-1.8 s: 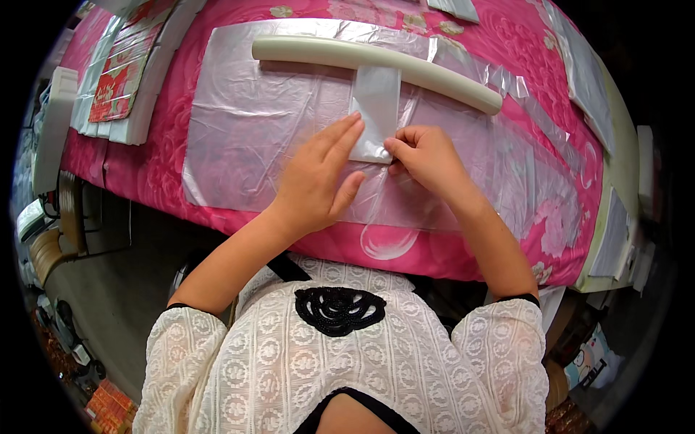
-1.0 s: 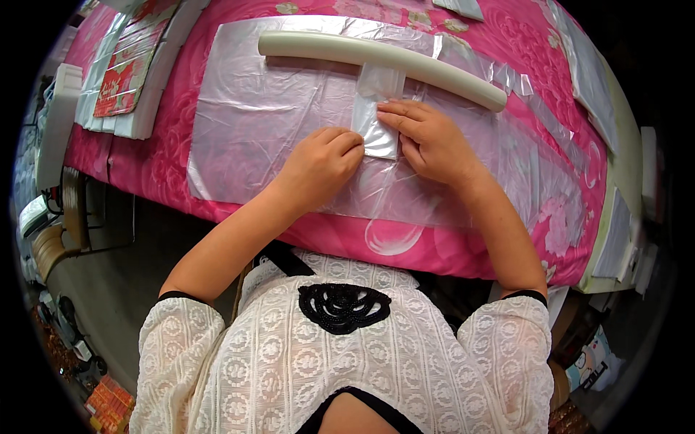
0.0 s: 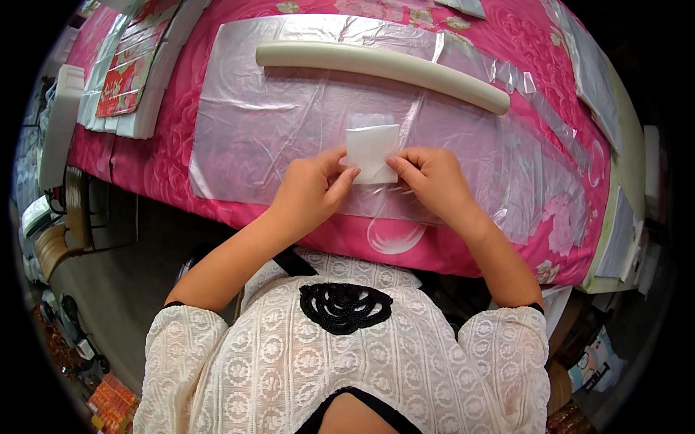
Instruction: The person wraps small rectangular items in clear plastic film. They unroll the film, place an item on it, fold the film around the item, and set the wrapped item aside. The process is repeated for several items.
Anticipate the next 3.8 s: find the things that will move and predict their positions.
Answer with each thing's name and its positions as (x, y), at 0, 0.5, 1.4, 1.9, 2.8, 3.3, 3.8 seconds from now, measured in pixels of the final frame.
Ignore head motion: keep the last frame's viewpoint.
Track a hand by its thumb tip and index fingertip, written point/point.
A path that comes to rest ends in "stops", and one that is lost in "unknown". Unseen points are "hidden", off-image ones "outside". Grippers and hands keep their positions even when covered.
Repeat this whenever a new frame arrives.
folded clear plastic bag: (372, 152) (372, 142) (369, 148) (427, 75) (481, 12) hidden hidden
stack of folded plastic bags: (462, 5) (462, 5) (462, 5) (462, 5) (462, 5) (452, 3) (421, 38)
left hand: (349, 176)/(353, 149) (380, 188)/(394, 144) (323, 209)/(325, 178) (262, 243)/(267, 241) (278, 201)/(287, 173) (293, 195)/(302, 167) (358, 150)/(330, 72)
right hand: (391, 163)/(393, 170) (387, 147)/(399, 169) (360, 162)/(369, 119) (250, 261)/(238, 217) (478, 15)/(490, 23) (444, 7)/(461, 16) (409, 64)/(429, 33)

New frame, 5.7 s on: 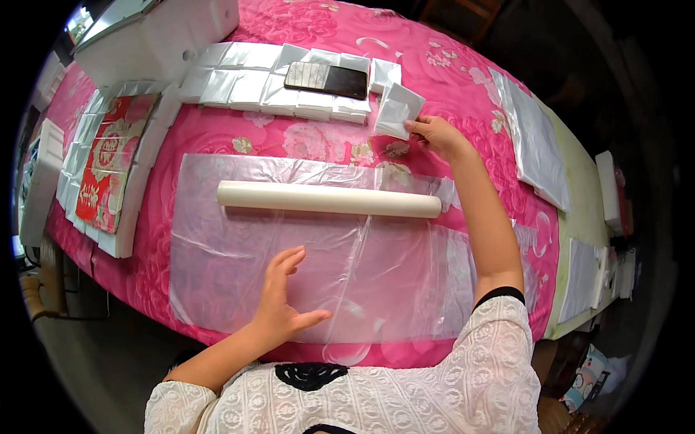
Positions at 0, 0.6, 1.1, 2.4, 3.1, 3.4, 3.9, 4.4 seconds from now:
white plastic pipe: (331, 200) (331, 200) (331, 200) (401, 288) (405, 293) stops
stack of folded plastic bags: (397, 112) (383, 107) stops
clear plastic bag: (315, 244) (315, 244) (315, 244) (328, 250) (322, 250) (324, 249) (316, 239) (308, 225)
left hand: (332, 316)/(301, 251) (324, 310)/(299, 255) (320, 314)/(304, 265) (403, 346)/(420, 310) (362, 317)/(359, 304) (373, 318)/(367, 308) (358, 301)/(357, 300) (203, 247)/(203, 247)
right hand: (404, 125)/(401, 127) (379, 133)/(402, 106) (381, 138)/(402, 111) (518, 273)/(520, 273) (377, 341)/(382, 322) (417, 315)/(421, 309) (509, 320)/(511, 314) (387, 367)/(400, 356)

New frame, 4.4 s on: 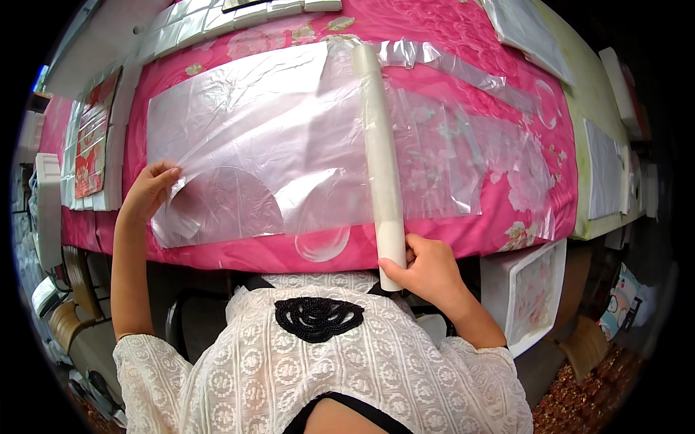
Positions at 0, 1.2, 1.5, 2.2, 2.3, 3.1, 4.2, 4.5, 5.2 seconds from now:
white plastic pipe: (382, 159) (381, 151) (384, 152) (384, 152) (384, 152) (384, 152) (222, 188) (196, 192) (167, 184)
clear plastic bag: (293, 136) (292, 135) (288, 139) (289, 131) (287, 129) (282, 136) (237, 161) (206, 157) (184, 153)
left hand: (178, 169)/(180, 171) (361, 176)/(356, 131) (361, 178)/(355, 132) (353, 161)/(342, 104) (348, 149)/(324, 84) (226, 173)/(210, 139) (179, 243)/(168, 219) (197, 266)/(176, 242) (185, 278)/(210, 244)
right hand: (383, 264)/(401, 252) (368, 87)/(372, 108) (414, 33)/(400, 35) (496, 17)/outside (408, 68)/(388, 11) (548, 60)/(529, 68) (248, 192)/(226, 157) (188, 206)/(171, 181) (130, 153)/(148, 126)

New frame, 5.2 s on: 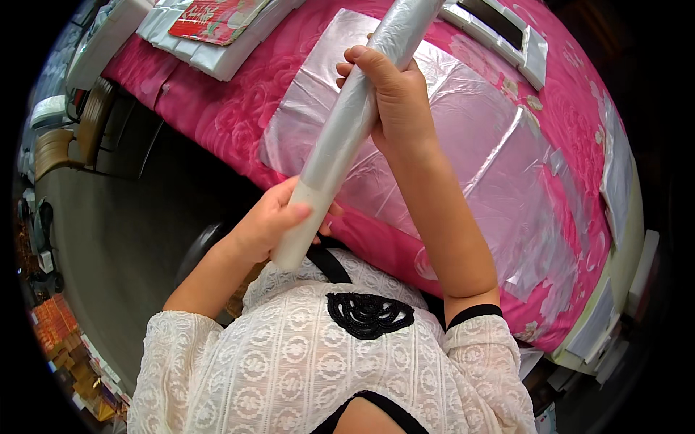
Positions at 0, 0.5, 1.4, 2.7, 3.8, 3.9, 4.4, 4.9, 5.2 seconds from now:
white plastic pipe: (353, 114) (396, 132) (356, 200) (442, 187) (457, 207) (461, 182) (499, 110) stops
clear plastic bag: (364, 92) (415, 101) (379, 180) (449, 161) (432, 175) (425, 188) stops
left hand: (311, 229)/(337, 201) (348, 192)/(359, 174) (320, 253)/(322, 242) (390, 272)/(429, 222) (399, 285)/(432, 239) (399, 285)/(430, 241) (379, 269)/(405, 256) (398, 253)/(428, 235) (410, 216)/(442, 195)
right hand: (354, 48)/(362, 38) (390, 107)/(400, 94) (454, 124)/(454, 132) (508, 111)/(505, 108) (476, 219)/(477, 191) (478, 198)/(477, 171) (491, 147)/(491, 121) (439, 224)/(437, 202) (448, 217)/(447, 201)

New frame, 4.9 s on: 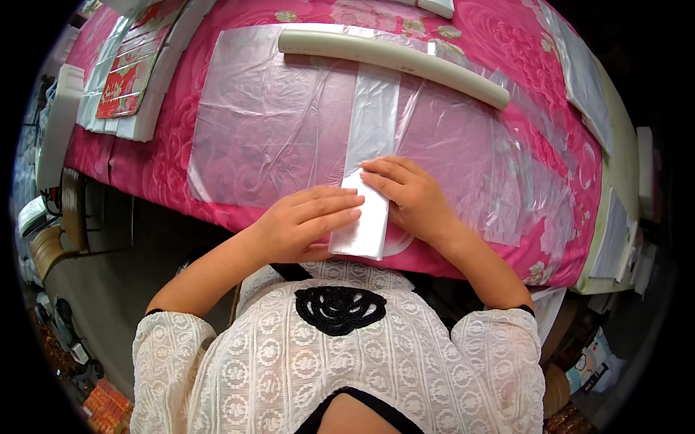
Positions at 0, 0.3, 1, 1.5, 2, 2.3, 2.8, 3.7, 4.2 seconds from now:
clear plastic bag: (369, 165) (370, 163) (377, 116) (374, 115) (374, 182) (375, 162) (375, 154) (321, 162) (341, 174)
left hand: (340, 239)/(358, 212) (347, 197)/(369, 165) (372, 205)/(370, 149) (359, 167)/(365, 153) (351, 232)/(369, 199) (352, 200)/(362, 162) (368, 176)/(359, 114) (291, 244)/(300, 245) (281, 213)/(278, 187)
right hand: (382, 195)/(367, 175) (388, 184)/(379, 169) (387, 146)/(393, 147) (392, 150)/(385, 118) (393, 200)/(384, 188) (391, 182)/(388, 179) (385, 157)/(394, 176) (300, 200)/(308, 147) (362, 167)/(366, 158)

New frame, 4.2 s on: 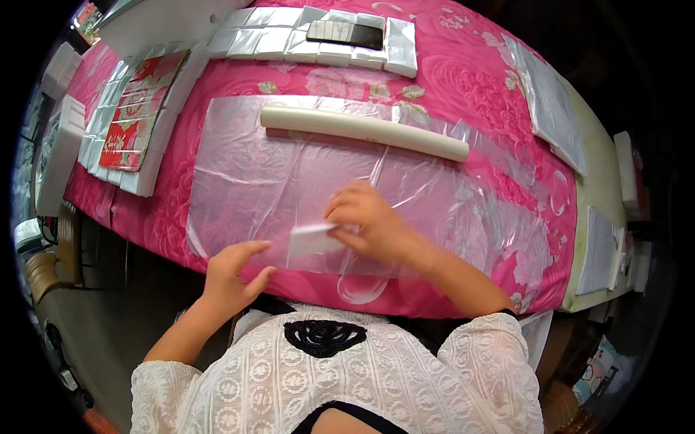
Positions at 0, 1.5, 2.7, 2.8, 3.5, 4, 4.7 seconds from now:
white plastic pipe: (367, 129) (367, 129) (367, 129) (416, 219) (425, 226) stops
clear plastic bag: (315, 238) (453, 81) stops
clear plastic bag: (326, 179) (326, 179) (341, 188) (340, 188) (341, 182) (329, 181) (321, 183)
left hand: (268, 269)/(264, 247) (237, 181)/(227, 143) (311, 210)/(314, 212) (293, 202)/(296, 205) (270, 154)/(283, 132) (401, 249)/(404, 203) (399, 252)/(405, 205)
right hand: (335, 229)/(338, 221) (512, 226)/(524, 208) (393, 308)/(420, 290) (400, 303)/(432, 291) (407, 314)/(422, 308) (417, 268)/(433, 272) (542, 125)/(537, 117)

